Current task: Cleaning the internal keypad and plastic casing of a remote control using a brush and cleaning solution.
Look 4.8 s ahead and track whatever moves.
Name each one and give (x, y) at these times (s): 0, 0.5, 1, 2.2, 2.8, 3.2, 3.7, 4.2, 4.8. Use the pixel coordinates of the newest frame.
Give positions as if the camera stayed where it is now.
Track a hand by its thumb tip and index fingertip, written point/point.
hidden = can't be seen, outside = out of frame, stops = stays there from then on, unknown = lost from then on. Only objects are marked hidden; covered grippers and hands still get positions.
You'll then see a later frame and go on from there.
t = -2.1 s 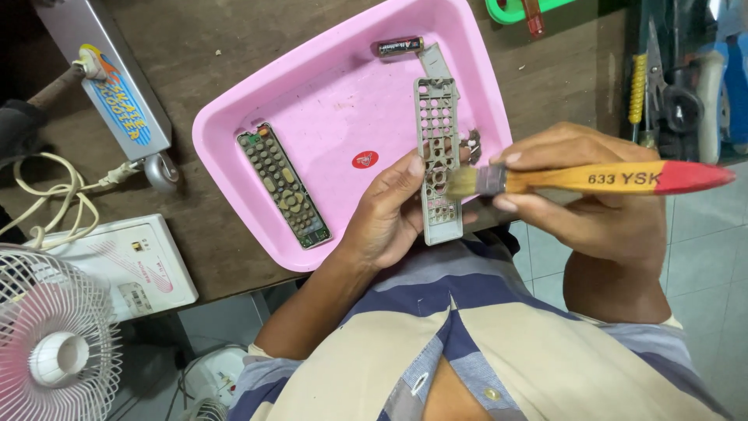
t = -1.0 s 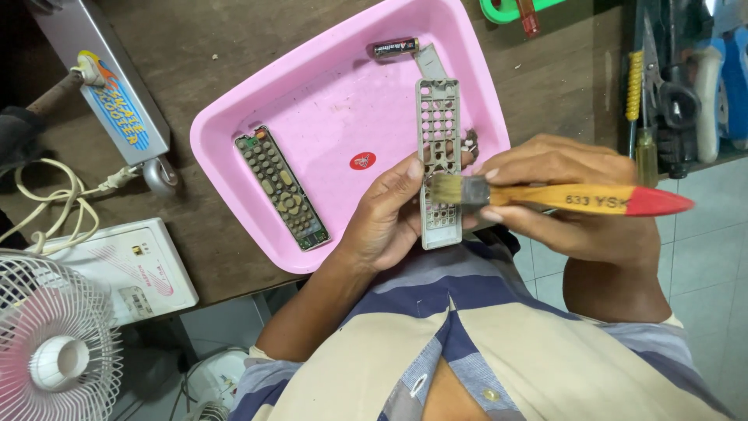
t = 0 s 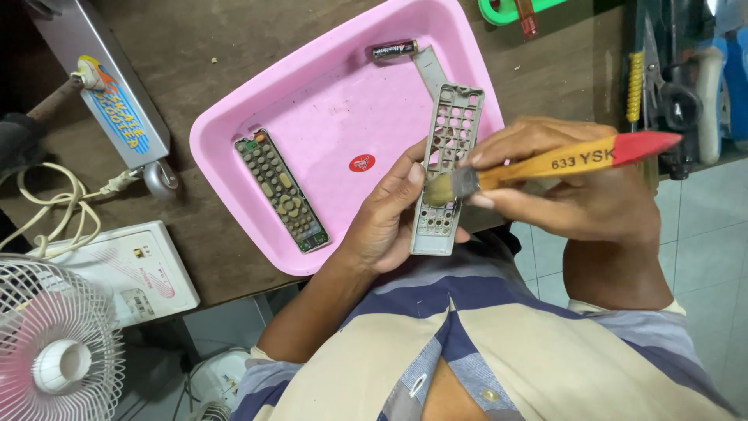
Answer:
wooden paintbrush with red tip: (552, 165) (541, 168) (580, 195) (530, 180) (546, 194) (539, 199) (562, 224) (529, 259) (556, 214)
left hand: (419, 172)/(444, 142) (420, 173)/(445, 139) (420, 173)/(444, 137) (420, 172)/(440, 133) (420, 175)/(440, 134) (419, 173)/(438, 132) stops
right hand: (477, 202)/(478, 159) (463, 200)/(467, 156) (485, 214)/(501, 178) (469, 170)/(493, 148) (479, 191)/(495, 166) (477, 191)/(492, 170) (475, 228)/(491, 196) (471, 270)/(461, 244) (486, 209)/(496, 180)

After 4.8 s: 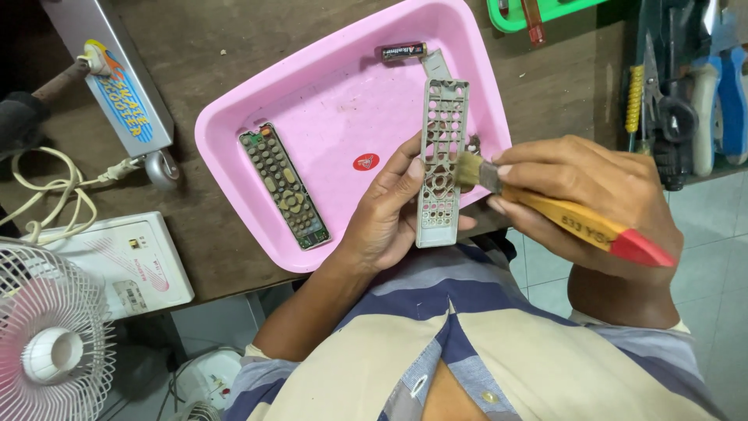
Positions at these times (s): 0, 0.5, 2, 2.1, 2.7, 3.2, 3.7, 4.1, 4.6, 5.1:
gray remote control front casing: (442, 163) (444, 165) (446, 154) (448, 150) (451, 144) (448, 132) (445, 135) (453, 140) (451, 142) (459, 140)
wooden paintbrush with red tip: (561, 213) (586, 219) (510, 166) (515, 161) (500, 169) (635, 142) (617, 144) (539, 169) (548, 161) (637, 105)
left hand: (421, 167)/(439, 130) (422, 173)/(440, 134) (422, 170)/(430, 136) (421, 170)/(431, 132) (446, 198)/(462, 146) (416, 178)/(462, 154) (403, 160)/(442, 147) (412, 165)/(439, 130) (414, 166)/(441, 130) (424, 174)/(448, 132)
right hand: (492, 207)/(503, 178) (495, 217)/(515, 188) (480, 185)/(474, 185) (482, 186)/(477, 181) (462, 189)/(464, 193) (589, 148)/(536, 145) (554, 150)/(554, 127) (463, 180)/(465, 157) (474, 156)/(477, 132) (545, 70)/(579, 54)

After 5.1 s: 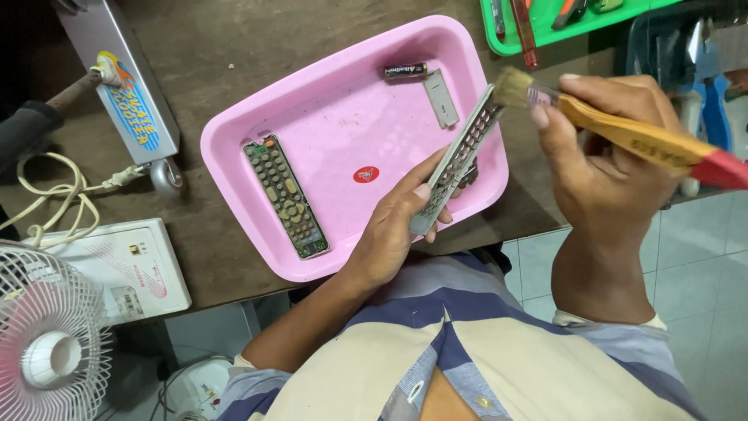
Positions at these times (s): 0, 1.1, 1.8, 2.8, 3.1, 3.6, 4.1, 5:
gray remote control front casing: (458, 158) (462, 158) (461, 157) (454, 155) (452, 153) (446, 153) (451, 158) (442, 161)
wooden paintbrush with red tip: (625, 132) (531, 130) (612, 90) (544, 162) (549, 156) (521, 137) (544, 103) (632, 20)
left hand: (424, 190)/(448, 150) (430, 193)/(454, 153) (427, 189)/(452, 152) (395, 172)/(451, 144) (394, 171)/(447, 141) (389, 169)/(445, 140) (417, 177)/(451, 146) (401, 181)/(437, 152)
right hand: (540, 97)/(571, 83) (449, 171)/(470, 160) (506, 112)/(535, 95) (448, 199)/(475, 184) (460, 179)/(477, 176) (443, 160)/(478, 145) (452, 139)/(479, 123) (546, 48)/(563, 44)

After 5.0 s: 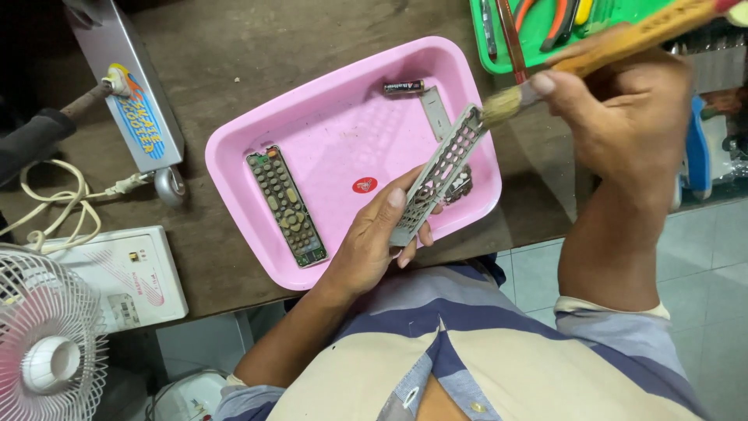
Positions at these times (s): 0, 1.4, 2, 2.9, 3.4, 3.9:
wooden paintbrush with red tip: (610, 49) (656, 116) (612, 166) (551, 151) (561, 186) (654, 151)
left hand: (400, 192)/(433, 165) (384, 187)/(422, 170) (390, 185)/(427, 168) (393, 184)/(428, 171) (391, 184)/(427, 172) (392, 190)/(417, 157)
right hand: (534, 72)/(549, 68) (578, 95)/(618, 77) (520, 170)/(544, 139) (477, 166)/(508, 147) (479, 224)/(499, 184) (600, 134)/(588, 137)

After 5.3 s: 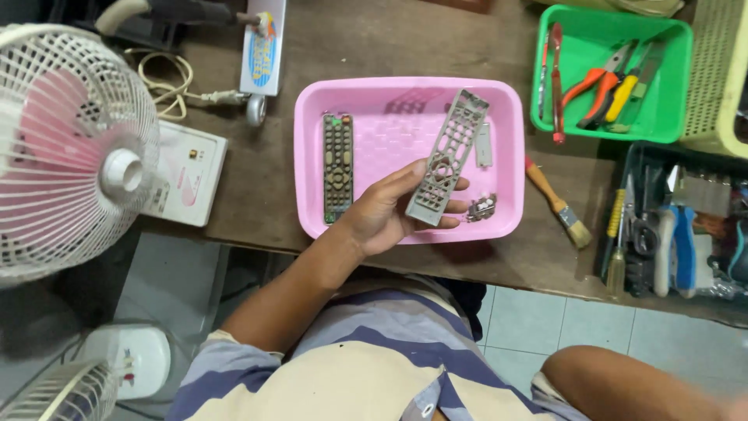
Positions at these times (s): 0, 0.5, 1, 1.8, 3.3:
gray remote control front casing: (448, 157) (447, 156) (451, 139) (456, 163) (451, 188)
wooden paintbrush with red tip: (557, 205) (557, 205) (557, 205) (557, 205) (614, 67)
red toothbrush: (556, 82) (556, 82) (556, 82) (564, 67) (639, 65)
left hand: (424, 167)/(454, 161) (421, 165)/(449, 154) (435, 143)/(457, 123) (447, 160)/(470, 126) (440, 185)/(461, 158)

